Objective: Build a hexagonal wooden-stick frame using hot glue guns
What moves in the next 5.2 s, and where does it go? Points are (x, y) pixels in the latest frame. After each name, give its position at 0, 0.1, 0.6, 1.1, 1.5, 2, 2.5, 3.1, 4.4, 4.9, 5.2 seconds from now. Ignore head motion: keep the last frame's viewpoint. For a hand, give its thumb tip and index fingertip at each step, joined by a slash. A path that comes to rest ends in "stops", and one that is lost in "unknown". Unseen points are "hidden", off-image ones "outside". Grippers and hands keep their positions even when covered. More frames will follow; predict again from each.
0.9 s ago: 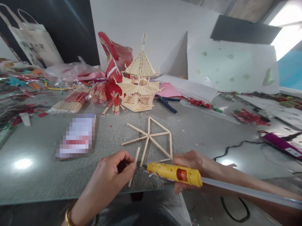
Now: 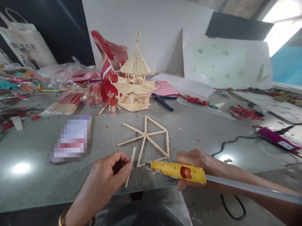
yellow hot glue gun: (179, 171) (180, 172) (202, 167) (205, 168) (203, 169) (194, 171) (190, 171) (194, 170) (195, 167) (199, 164) (193, 164)
right hand: (178, 188)/(189, 178) (179, 190)/(190, 178) (199, 180)/(212, 177) (202, 180)/(217, 178) (199, 181)/(212, 176) (191, 187)/(205, 180) (187, 186)/(201, 179) (190, 182)/(206, 178) (192, 180)/(208, 177) (195, 176)/(208, 176) (191, 175)/(205, 175)

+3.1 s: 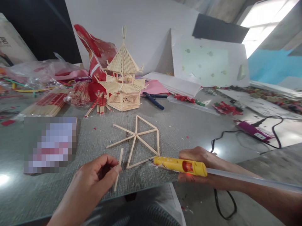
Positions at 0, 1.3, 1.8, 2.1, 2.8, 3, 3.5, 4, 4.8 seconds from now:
yellow hot glue gun: (181, 166) (183, 163) (186, 160) (181, 160) (187, 159) (190, 159) (195, 113) (182, 107) (187, 107)
short wooden stick: (118, 169) (119, 170) (118, 169) (119, 169) (118, 169) (118, 169) (134, 154) (148, 141) (149, 157)
right hand: (178, 178)/(193, 173) (180, 176)/(194, 172) (182, 172)/(195, 170) (179, 171)/(192, 170) (184, 169)/(199, 168) (186, 168)/(200, 169) (198, 114)/(197, 114) (185, 109)/(181, 103) (155, 123)/(151, 121)

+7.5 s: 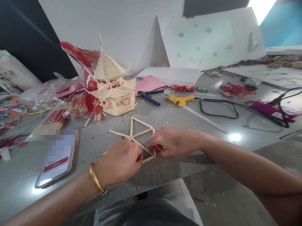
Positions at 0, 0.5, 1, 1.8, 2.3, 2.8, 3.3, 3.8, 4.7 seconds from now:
short wooden stick: (145, 160) (145, 160) (139, 163) stops
left hand: (136, 159)/(139, 166) (137, 158)/(138, 166) (122, 166)/(125, 167) (124, 170)/(124, 172) (126, 171)/(131, 173) (128, 169)/(132, 174) (116, 143)/(121, 142) (120, 134)/(122, 135) (122, 134)/(122, 137)
right hand: (160, 154)/(156, 158) (160, 152)/(157, 159) (160, 153)/(156, 157) (155, 153)/(157, 157) (152, 160)/(154, 163) (152, 160)/(154, 163) (161, 144)/(158, 148) (160, 147)/(153, 148) (156, 148)/(157, 151)

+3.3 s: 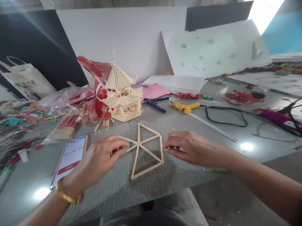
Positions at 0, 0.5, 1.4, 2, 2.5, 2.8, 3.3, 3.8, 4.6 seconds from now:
short wooden stick: (147, 170) (147, 170) (147, 170) (147, 170) (157, 166) (159, 165) hidden hidden (148, 171)
left hand: (126, 149)/(130, 148) (128, 140)/(130, 141) (130, 140)/(130, 143) (129, 141)/(129, 144) (155, 168)/(151, 166) (156, 166)/(156, 170) (157, 165)/(159, 169) (156, 165)/(158, 169) (146, 145)/(147, 139)
right hand: (169, 151)/(166, 155) (168, 154)/(161, 155) (164, 155)/(164, 158) (164, 155)/(163, 158) (168, 161)/(164, 162) (164, 158)/(165, 162) (164, 159)/(165, 162) (164, 159)/(165, 161) (169, 158)/(159, 157)

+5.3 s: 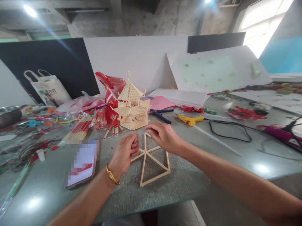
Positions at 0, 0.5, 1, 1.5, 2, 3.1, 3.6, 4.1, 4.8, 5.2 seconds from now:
left hand: (140, 133)/(135, 144) (141, 137)/(139, 135) (135, 129)/(130, 141) (136, 130)/(131, 140) (130, 126)/(127, 136) (131, 133)/(131, 134) (130, 132)/(128, 133) unknown
right hand: (151, 130)/(146, 131) (153, 135)/(148, 135) (154, 135)/(149, 136) (153, 136)/(148, 136) (151, 137)/(147, 137) (152, 138)/(147, 138) (155, 133)/(150, 133) (159, 129)/(154, 128) (171, 166)/(167, 165) (171, 170)/(170, 171)

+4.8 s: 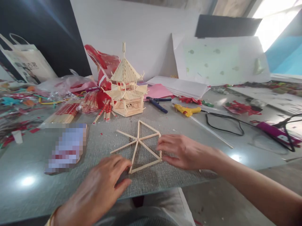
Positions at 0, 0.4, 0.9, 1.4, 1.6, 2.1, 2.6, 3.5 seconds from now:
short wooden stick: (146, 166) (148, 165) (157, 161) (162, 160) (164, 154) (164, 138) (165, 140) (163, 136)
left hand: (127, 176)/(132, 170) (132, 170)/(138, 173) (146, 173)/(148, 172) (127, 145)/(129, 139) (126, 144)/(129, 144) (130, 150)/(129, 156) (123, 132)/(125, 130) (119, 136)/(123, 137)
right hand: (164, 155)/(160, 154) (164, 159)/(163, 160) (170, 149)/(164, 152) (174, 157)/(166, 155) (167, 174)/(161, 168) (169, 155)/(163, 156) (175, 156)/(169, 153) (172, 147)/(165, 148)

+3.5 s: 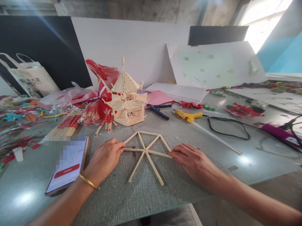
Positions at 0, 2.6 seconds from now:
left hand: (121, 148)/(125, 149) (105, 134)/(109, 137)
right hand: (177, 157)/(170, 158) (147, 123)/(147, 120)

